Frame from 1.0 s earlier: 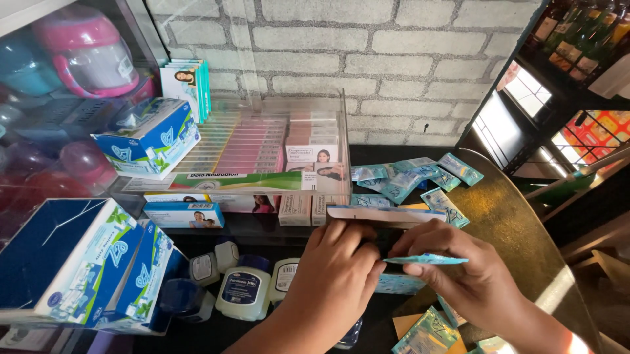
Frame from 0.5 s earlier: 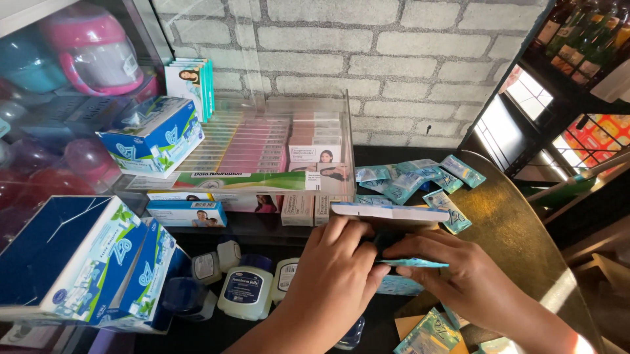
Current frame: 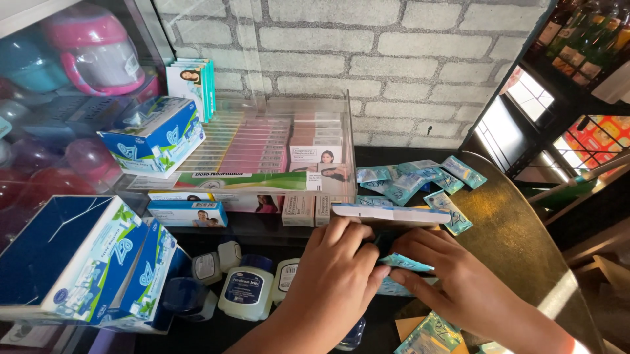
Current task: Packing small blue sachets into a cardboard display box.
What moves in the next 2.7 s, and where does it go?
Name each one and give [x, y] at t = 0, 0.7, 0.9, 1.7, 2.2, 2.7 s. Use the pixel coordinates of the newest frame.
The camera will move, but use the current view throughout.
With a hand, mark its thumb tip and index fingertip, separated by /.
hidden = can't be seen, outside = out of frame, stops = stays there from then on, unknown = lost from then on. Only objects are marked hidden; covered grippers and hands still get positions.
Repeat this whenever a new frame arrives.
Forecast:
left hand: [386, 275]/[369, 262] [380, 269]/[371, 257] [380, 265]/[376, 256] [393, 282]/[383, 270] [429, 328]/[425, 306] [453, 338]/[450, 326]
right hand: [396, 278]/[394, 252] [399, 271]/[396, 250] [399, 272]/[394, 253] [411, 277]/[396, 255] [464, 267]/[456, 253] [481, 280]/[464, 240]

